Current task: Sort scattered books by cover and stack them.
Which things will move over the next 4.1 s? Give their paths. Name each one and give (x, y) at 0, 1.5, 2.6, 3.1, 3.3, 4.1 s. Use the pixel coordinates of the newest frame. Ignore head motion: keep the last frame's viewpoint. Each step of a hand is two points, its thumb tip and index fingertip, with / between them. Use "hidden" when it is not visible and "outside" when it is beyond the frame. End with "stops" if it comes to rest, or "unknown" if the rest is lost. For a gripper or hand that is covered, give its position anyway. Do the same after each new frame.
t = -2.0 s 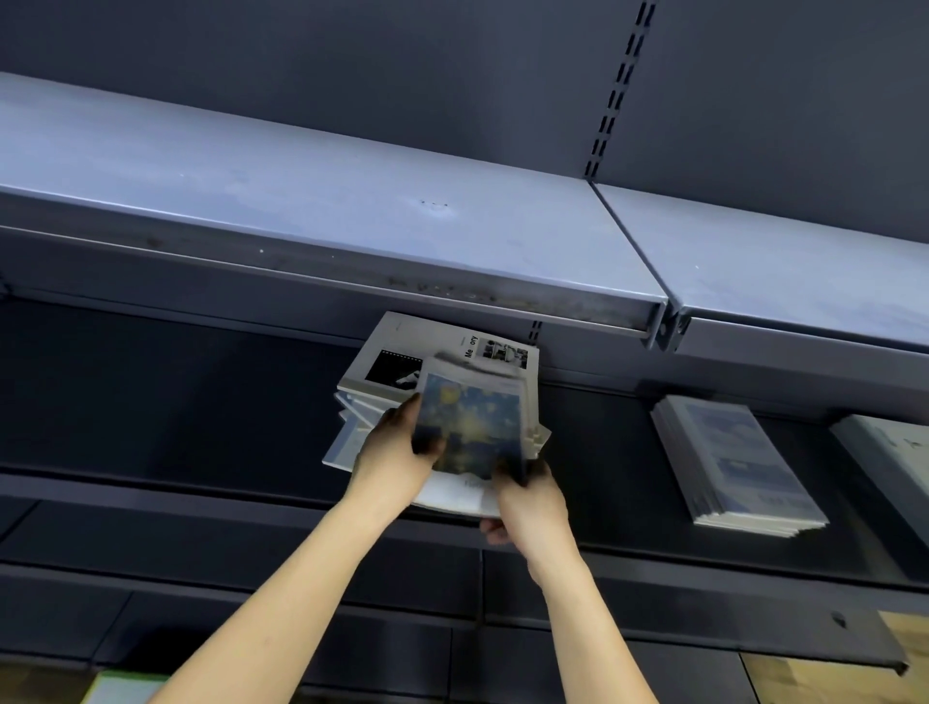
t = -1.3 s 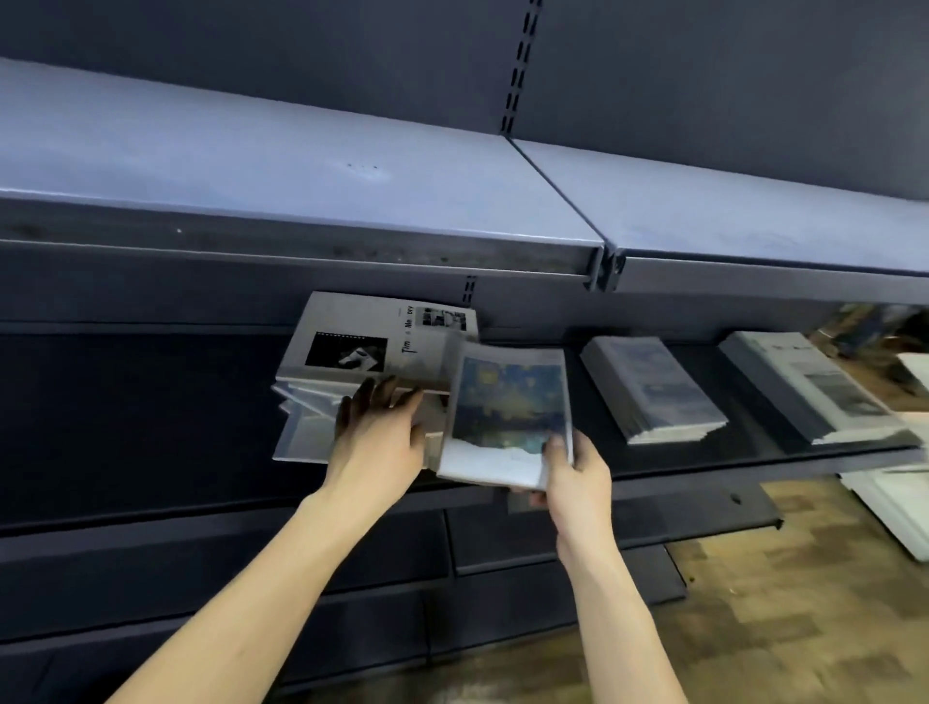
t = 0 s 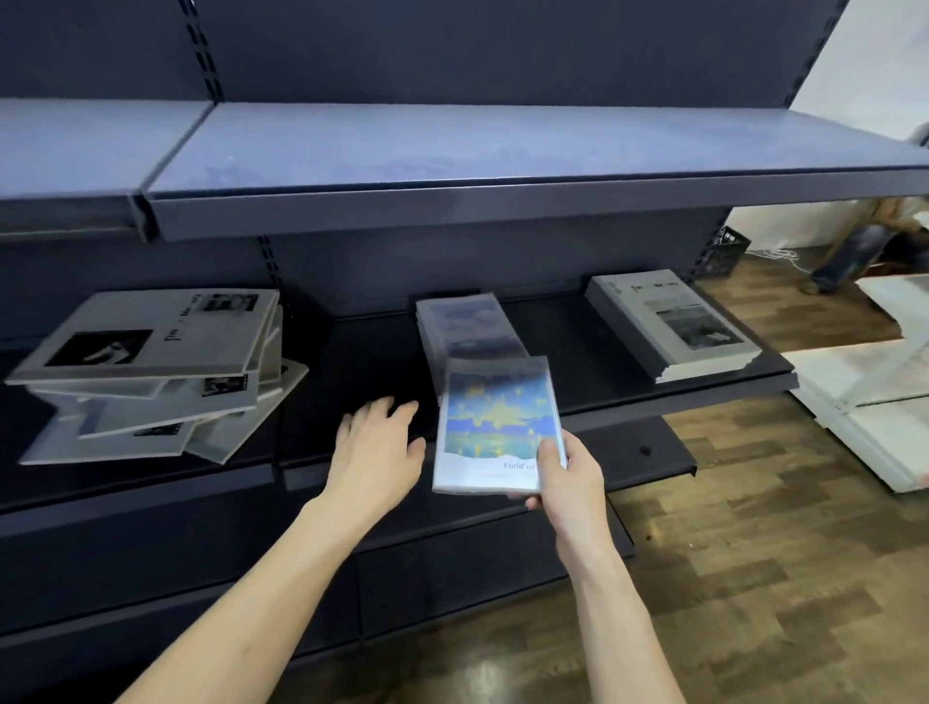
small starry-sky cover notebook: (498, 425) (470, 334) stops
left hand: (416, 435)/(411, 396) (425, 352)/(411, 328) (396, 384)/(372, 354) (309, 437)/(276, 402) (264, 451)/(234, 417) (40, 522)/(22, 479)
right hand: (547, 442)/(530, 430) (502, 347)/(508, 328) (451, 362)/(454, 339) (359, 413)/(359, 376) (314, 431)/(316, 391) (108, 514)/(120, 469)

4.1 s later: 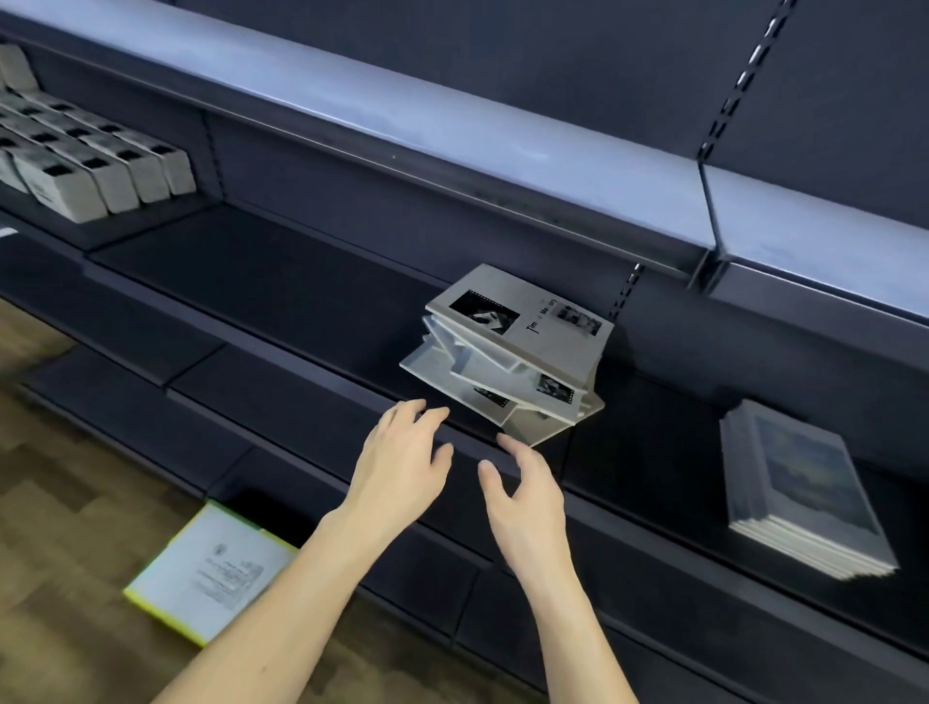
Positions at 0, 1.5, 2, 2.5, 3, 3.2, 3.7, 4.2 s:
large Time & Memory notebook with two small photos: (523, 324) (501, 333) (478, 342) (496, 376) (517, 380) (556, 410) (691, 543) outside
left hand: (447, 436)/(443, 395) (476, 359)/(476, 323) (429, 348)/(428, 303) (442, 339)/(465, 306) (448, 340)/(458, 305) (475, 369)/(483, 317) (571, 471)/(591, 417) (757, 640)/(775, 571)
right hand: (486, 460)/(498, 427) (499, 393)/(513, 390) (500, 378)/(508, 380) (517, 399)/(534, 392) (551, 427)/(565, 400) (590, 464)/(610, 442) (734, 645)/(752, 616) outside

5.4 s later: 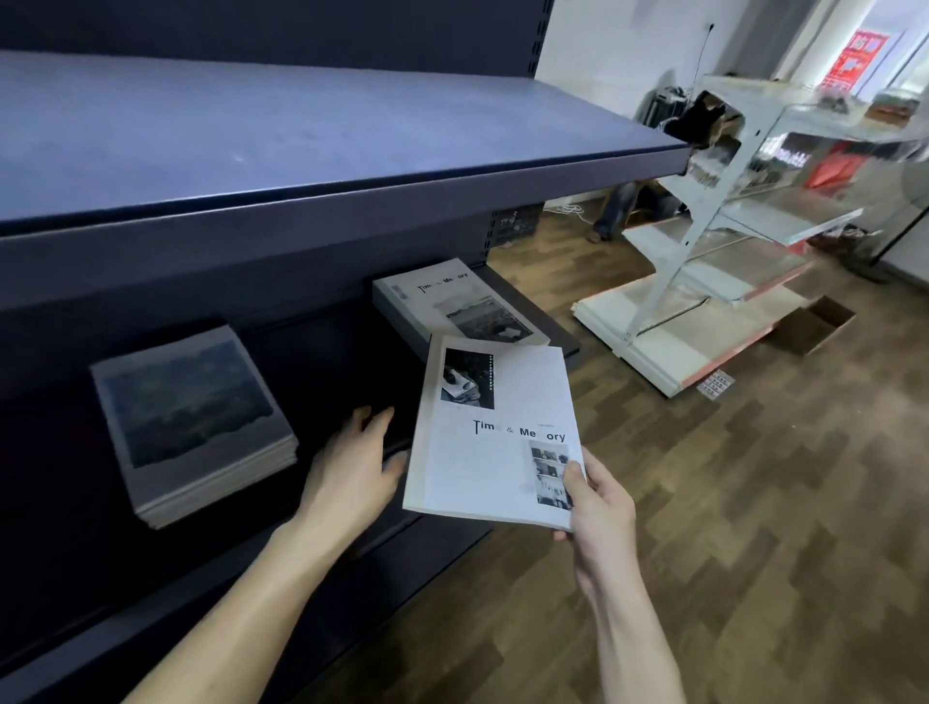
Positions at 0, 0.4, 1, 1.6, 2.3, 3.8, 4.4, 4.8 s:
large Time & Memory notebook with two small photos: (495, 428) (479, 384) (469, 340) (455, 327) (446, 307) stops
left hand: (406, 447)/(389, 399) (417, 410)/(393, 371) (451, 397)/(422, 368) (455, 372)/(423, 347) (450, 359)/(427, 331) outside outside outside
right hand: (565, 466)/(560, 442) (548, 399)/(539, 385) (538, 362)/(542, 318) (522, 359)/(523, 324) (515, 350)/(515, 319) (130, 682)/(107, 593) outside outside

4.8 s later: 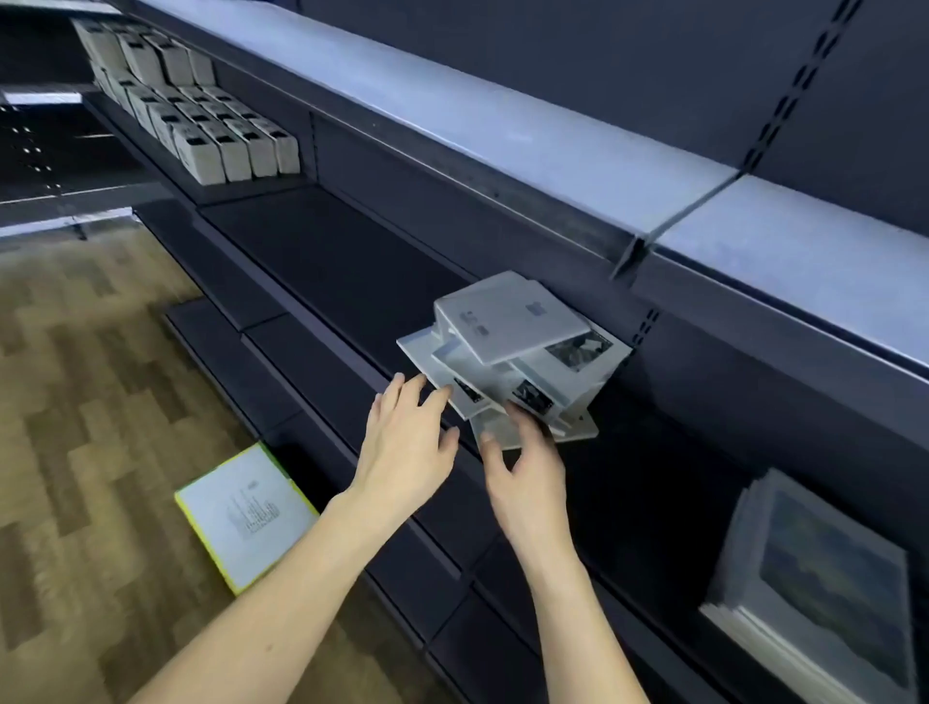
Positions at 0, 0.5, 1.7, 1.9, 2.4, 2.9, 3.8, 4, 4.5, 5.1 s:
small blue 'Want to do' notebook: (512, 319) (512, 319) (519, 325) (491, 316) (497, 368) (514, 410) (672, 591) (736, 638) (838, 665) (839, 610)
left hand: (454, 421)/(447, 377) (441, 366)/(448, 332) (467, 342)/(494, 294) (460, 314)/(427, 235) (441, 372)/(439, 359) (438, 374)/(453, 351) (526, 512)/(559, 482) (581, 562)/(615, 527) (685, 607)/(705, 554) (714, 597)/(726, 541)
right hand: (488, 433)/(503, 399) (469, 368)/(491, 337) (478, 372)/(531, 364) (481, 371)/(531, 364) (483, 399)/(499, 380) (504, 455)/(527, 431) (666, 698)/(700, 665) outside outside outside/(918, 697)

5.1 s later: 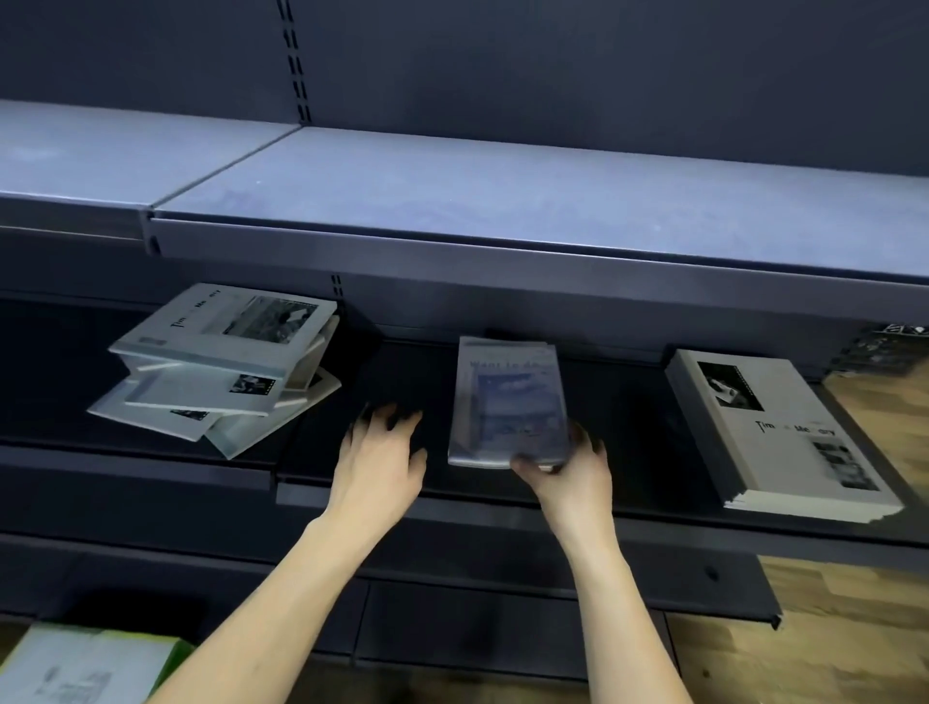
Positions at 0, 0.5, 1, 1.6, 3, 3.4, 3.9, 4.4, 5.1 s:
large Time & Memory notebook with sea photo: (229, 328) (229, 328) (229, 328) (229, 328) (220, 340) (252, 370) (248, 382) (316, 404) (474, 477)
left hand: (420, 445)/(417, 403) (425, 429)/(418, 388) (374, 460)/(363, 412) (253, 453)/(239, 400) (177, 394)/(174, 360) (193, 402)/(167, 366) (168, 400)/(169, 363) (214, 411)/(221, 372) (338, 466)/(356, 420)
right hand: (513, 458)/(552, 422) (510, 441)/(560, 416) (425, 440)/(451, 398) (273, 440)/(303, 399) (203, 405)/(222, 387) (263, 395)/(307, 366) (260, 416)/(272, 399) (331, 445)/(351, 420) (508, 562)/(519, 525)

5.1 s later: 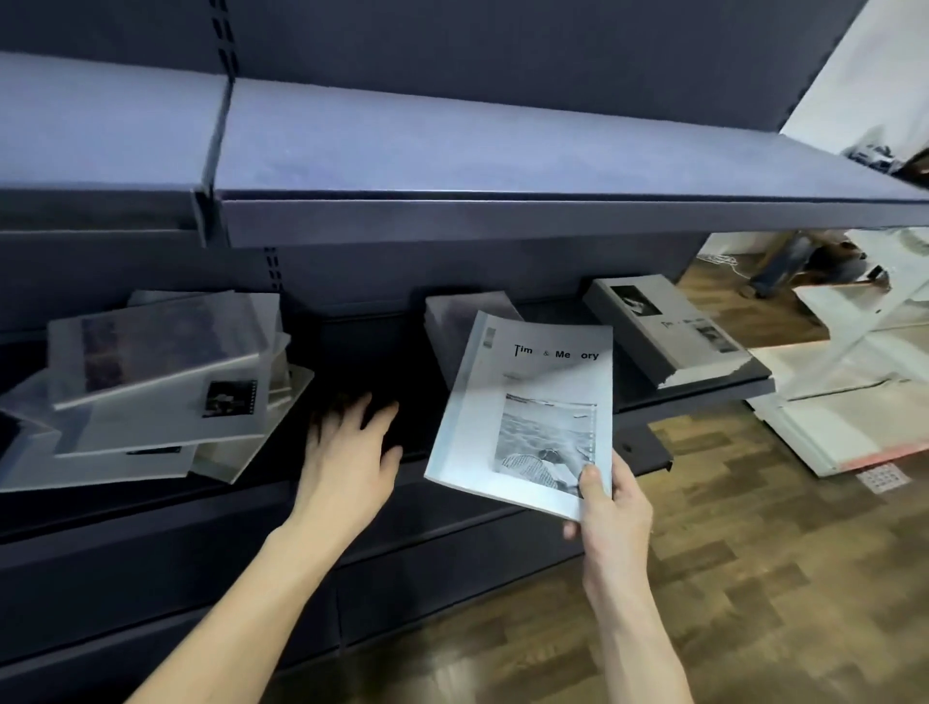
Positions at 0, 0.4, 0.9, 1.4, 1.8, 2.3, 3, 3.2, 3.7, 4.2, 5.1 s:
large Time & Memory notebook with sea photo: (528, 414) (620, 447) (691, 447) (707, 398) (690, 371) (671, 341) (648, 327) stops
left hand: (395, 444)/(394, 397) (514, 475)/(512, 425) (613, 458)/(608, 410) (645, 399)/(636, 362) (638, 383)/(624, 351) (661, 366)/(641, 341) (674, 359)/(650, 339) (675, 356)/(651, 336) (686, 365)/(662, 343) (663, 384)/(639, 361) (455, 527)/(403, 495)
right hand: (587, 467)/(584, 437) (700, 508)/(692, 477) (776, 510)/(770, 479) (779, 434)/(771, 414) (757, 391)/(779, 382) (734, 373)/(737, 339) (725, 365)/(722, 331) (729, 364)/(724, 329) (737, 362)/(726, 330) (707, 355)/(688, 332) (503, 486)/(481, 437)

